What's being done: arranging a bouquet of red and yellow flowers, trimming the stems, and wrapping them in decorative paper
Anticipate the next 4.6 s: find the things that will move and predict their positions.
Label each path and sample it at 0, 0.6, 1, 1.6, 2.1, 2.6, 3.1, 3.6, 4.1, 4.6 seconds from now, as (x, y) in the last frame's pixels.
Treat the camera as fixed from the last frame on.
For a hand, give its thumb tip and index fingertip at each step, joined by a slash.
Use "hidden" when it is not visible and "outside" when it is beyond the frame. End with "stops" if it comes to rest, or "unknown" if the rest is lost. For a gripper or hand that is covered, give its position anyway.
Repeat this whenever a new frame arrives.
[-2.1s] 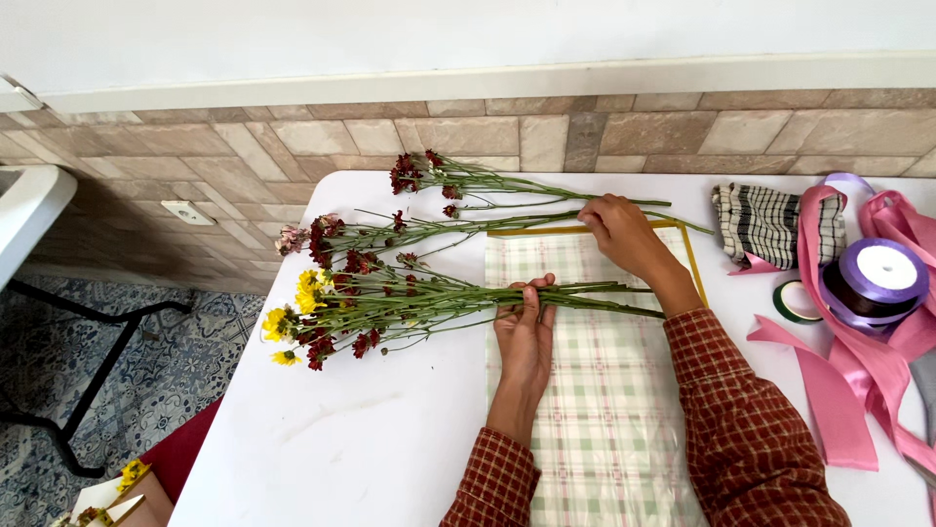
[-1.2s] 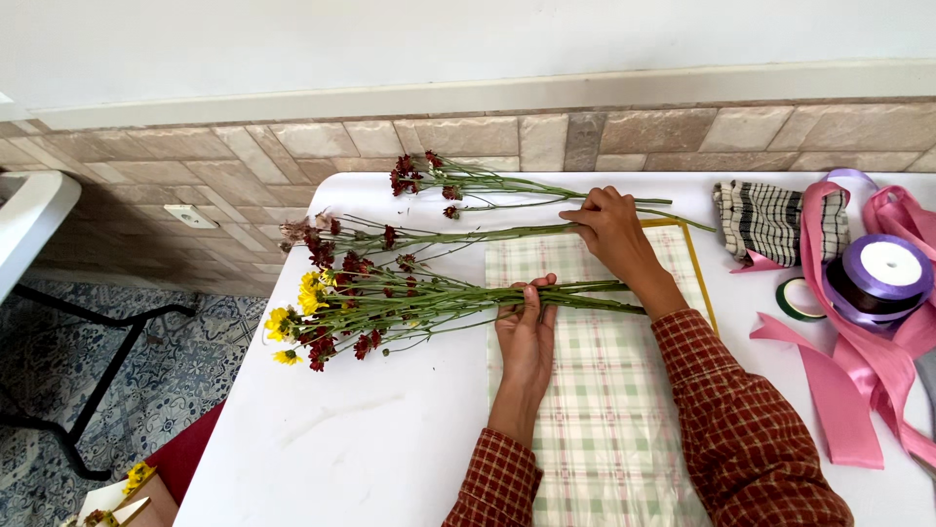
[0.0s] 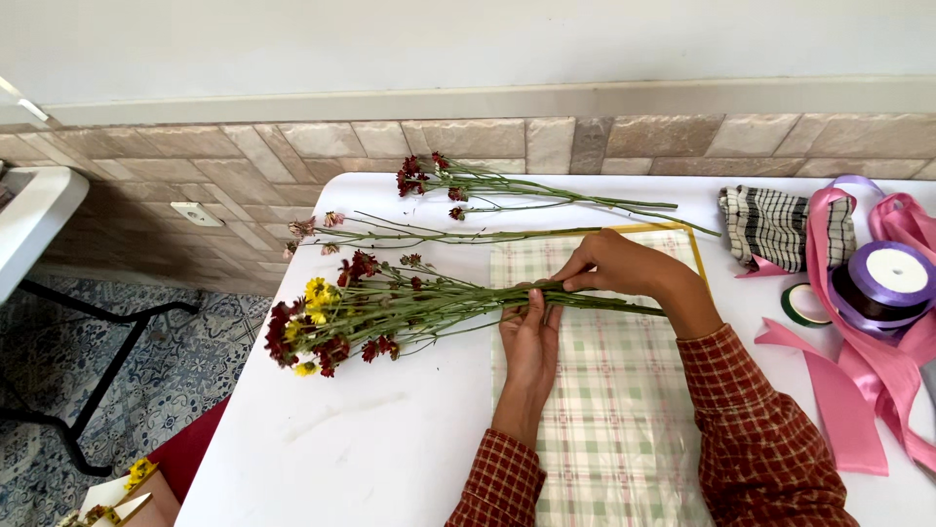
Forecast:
wilted pink flower stem: (446, 237) (446, 237) (448, 238) (448, 272) (444, 287) hidden hidden hidden hidden hidden
flower stem with white buds: (563, 193) (563, 193) (563, 193) (563, 193) (563, 193) (563, 193) (563, 200) (557, 190) (500, 176) (466, 279)
right hand: (561, 285)/(548, 288) (565, 226)/(555, 217) (547, 241)/(544, 238) (621, 263)/(619, 269) (570, 282)/(559, 281) (558, 294)/(543, 291) (624, 217)/(616, 204) (616, 215)/(619, 209) (595, 204)/(600, 201) (534, 282)/(535, 275)

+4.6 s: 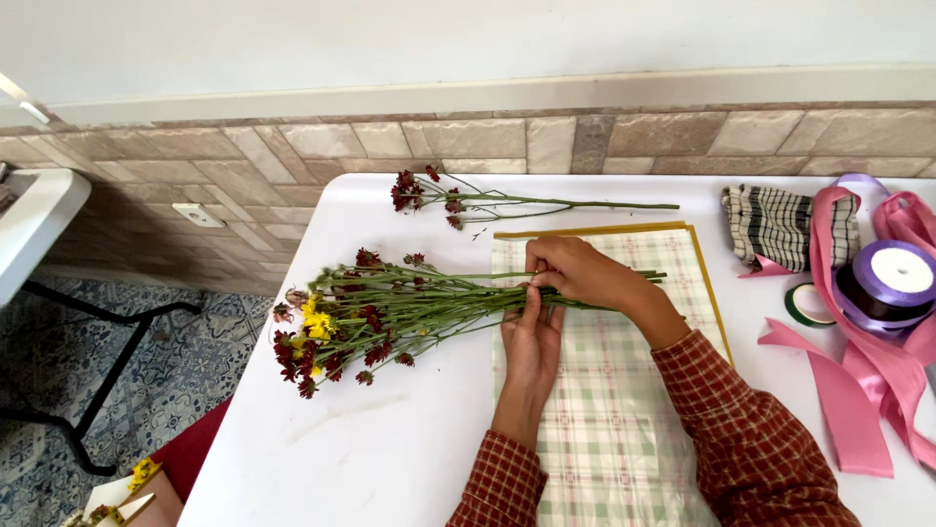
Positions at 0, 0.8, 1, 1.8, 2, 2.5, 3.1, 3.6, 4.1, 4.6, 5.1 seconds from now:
bunch of red and yellow flowers: (423, 309) (422, 306) (422, 306) (422, 304) (422, 304) (422, 303) (415, 278) (493, 316) (617, 398) (610, 401) (591, 386)
dark red flower stem: (512, 201) (512, 201) (512, 201) (517, 205) (516, 181) (396, 278) hidden hidden hidden hidden hidden
left hand: (531, 286)/(530, 284) (531, 285)/(533, 284) (532, 283)/(533, 284) (529, 284)/(530, 286) (528, 285)/(529, 286) (529, 284)/(530, 284) (520, 268)/(521, 260) (552, 403)/(565, 412) outside outside/(588, 475) (589, 493)/(583, 474)
right hand: (536, 280)/(537, 274) (610, 219)/(593, 195) (635, 220)/(619, 190) (606, 235)/(612, 229) (616, 220)/(619, 218) (554, 263)/(559, 264) (556, 285)/(552, 266) outside/(603, 447) (652, 512)/(641, 462) (688, 518)/(646, 475) (635, 478)/(616, 438)

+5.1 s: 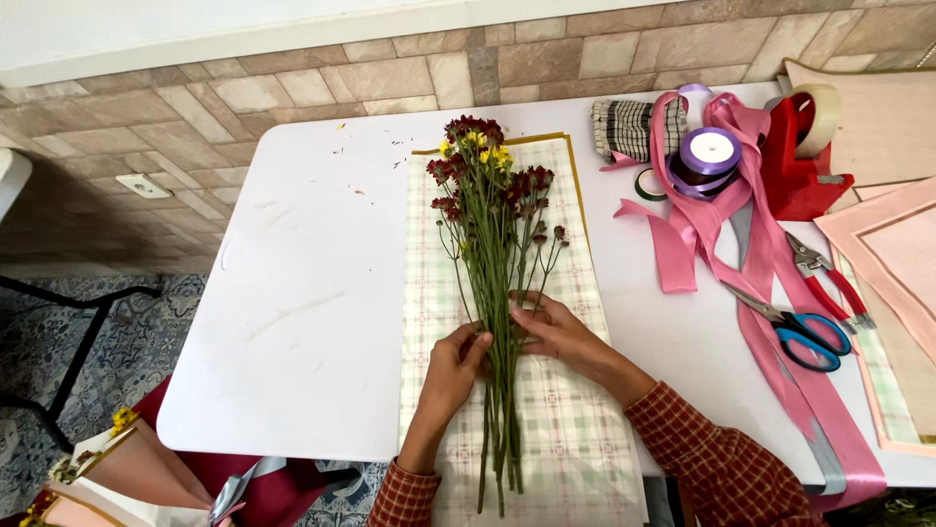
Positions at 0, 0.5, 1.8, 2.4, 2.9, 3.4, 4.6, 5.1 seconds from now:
red-handled pruning snips: (818, 269) (818, 269) (818, 269) (818, 269) (818, 269) (818, 269) (594, 248) (545, 293)
left hand: (486, 333)/(487, 328) (490, 380)/(488, 358) (495, 357)/(487, 351) (470, 343)/(475, 355) (500, 357)/(492, 374) (775, 307)/(773, 308) (592, 267)/(576, 266) (556, 361)/(534, 323)
right hand: (512, 309)/(507, 295) (508, 323)/(506, 303) (499, 293)/(501, 310) (509, 311)/(498, 308) (520, 318)/(529, 344) (634, 224)/(631, 229) (598, 278)/(557, 235) (523, 310)/(527, 299)

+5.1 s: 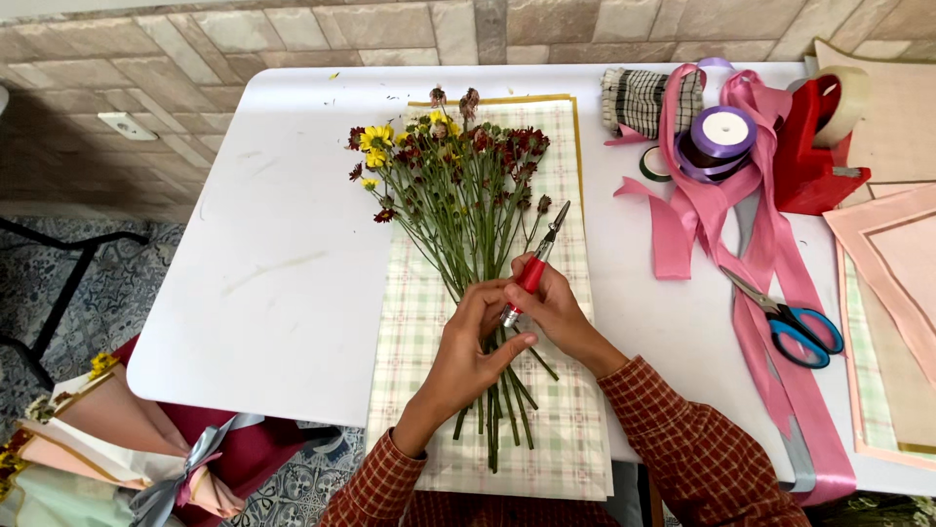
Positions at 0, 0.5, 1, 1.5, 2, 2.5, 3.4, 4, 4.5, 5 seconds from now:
red-handled pruning snips: (534, 268) (492, 291) (458, 339) (394, 334) (412, 332) (413, 332) (395, 333) (423, 338) stops
left hand: (538, 339)/(519, 298) (484, 350)/(474, 316) (456, 434)/(444, 305) (421, 390)/(415, 321) (439, 365)/(442, 327) (442, 366)/(445, 328) (415, 359)/(417, 320) (448, 377)/(441, 325) (443, 367)/(442, 325) (442, 371)/(442, 324)
right hand: (510, 284)/(515, 273) (469, 310)/(476, 296) (433, 397)/(436, 330) (534, 289)/(529, 283) (486, 312)/(492, 295) (483, 297)/(493, 292) (479, 274)/(496, 284) (463, 302)/(481, 293) (502, 292)/(521, 316) (463, 274)/(488, 274)

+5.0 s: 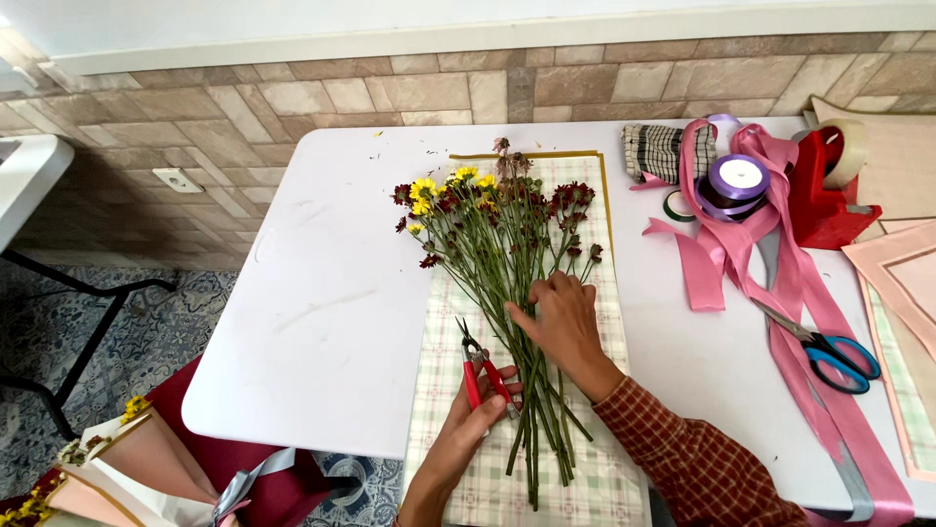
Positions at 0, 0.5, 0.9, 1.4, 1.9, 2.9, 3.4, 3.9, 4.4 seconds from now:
wilted pink flower stem: hidden (524, 232) (524, 232) (521, 236) (506, 199) (334, 220) (308, 230) (311, 229) (318, 234)
flower stem with white buds: hidden hidden hidden hidden (518, 205) (347, 232) (321, 241) stops
red-handled pruning snips: (477, 363) (479, 360) (471, 352) (471, 353) (472, 358) (412, 397) (405, 401) (411, 400) (412, 396)
left hand: (502, 394)/(493, 353) (499, 394)/(498, 358) (495, 385)/(488, 343) (496, 388)/(492, 350) (498, 393)/(493, 354) (427, 433)/(411, 382) (417, 434)/(413, 386) (428, 434)/(433, 413) (432, 430)/(431, 397)
right hand: (509, 306)/(532, 306) (524, 299)/(534, 303) (529, 303)/(529, 294) (526, 299)/(544, 306) (521, 290)/(527, 296) (364, 268)/(377, 265) (341, 275)/(355, 273) stops

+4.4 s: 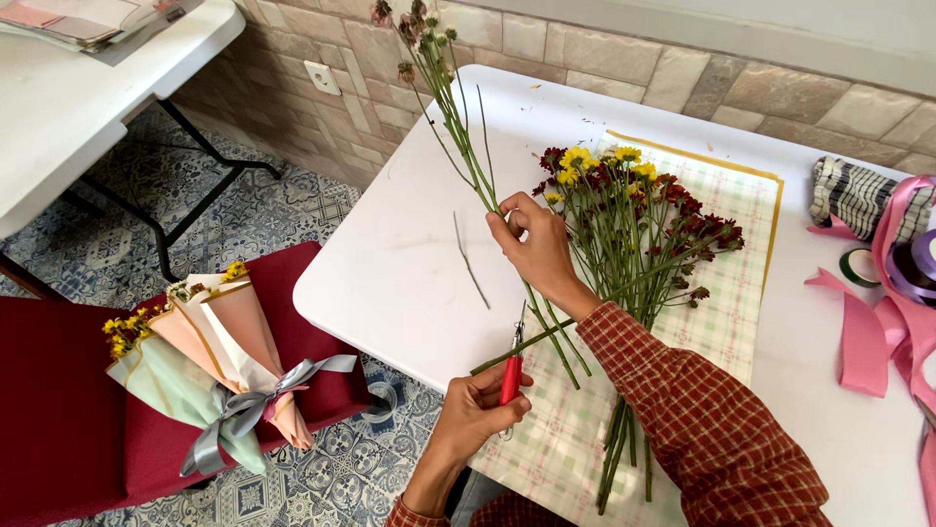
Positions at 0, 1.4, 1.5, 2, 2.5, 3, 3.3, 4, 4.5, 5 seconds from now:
wilted pink flower stem: (474, 173) (564, 181) (590, 193) (592, 222) (532, 226) (498, 240) (497, 245) (497, 256) (539, 251) (552, 262)
flower stem with white buds: (486, 183) (614, 206) (633, 210) (634, 240) (627, 246) (627, 246) (627, 246) (627, 246) (627, 246) hidden
red-handled pruning snips: (513, 362) (454, 326) (455, 325) (465, 326) (488, 323) (517, 314) (516, 316) (515, 322) (509, 323) (572, 292)
left hand: (528, 402)/(528, 369) (478, 374)/(433, 321) (479, 373)/(434, 321) (486, 374)/(444, 319) (505, 357)/(500, 321) (536, 343)/(535, 318) (540, 350)/(532, 325) (538, 353)/(531, 333) (532, 354)/(526, 336) (579, 341)/(549, 284)
right hand: (490, 217)/(504, 225) (602, 235)/(588, 230) (623, 240)/(608, 233) (595, 263)/(606, 259) (556, 260)/(558, 258) (530, 276)/(534, 280) (526, 281)/(529, 284) (522, 287)/(525, 289) (551, 277)/(553, 281) (606, 296)/(584, 258)

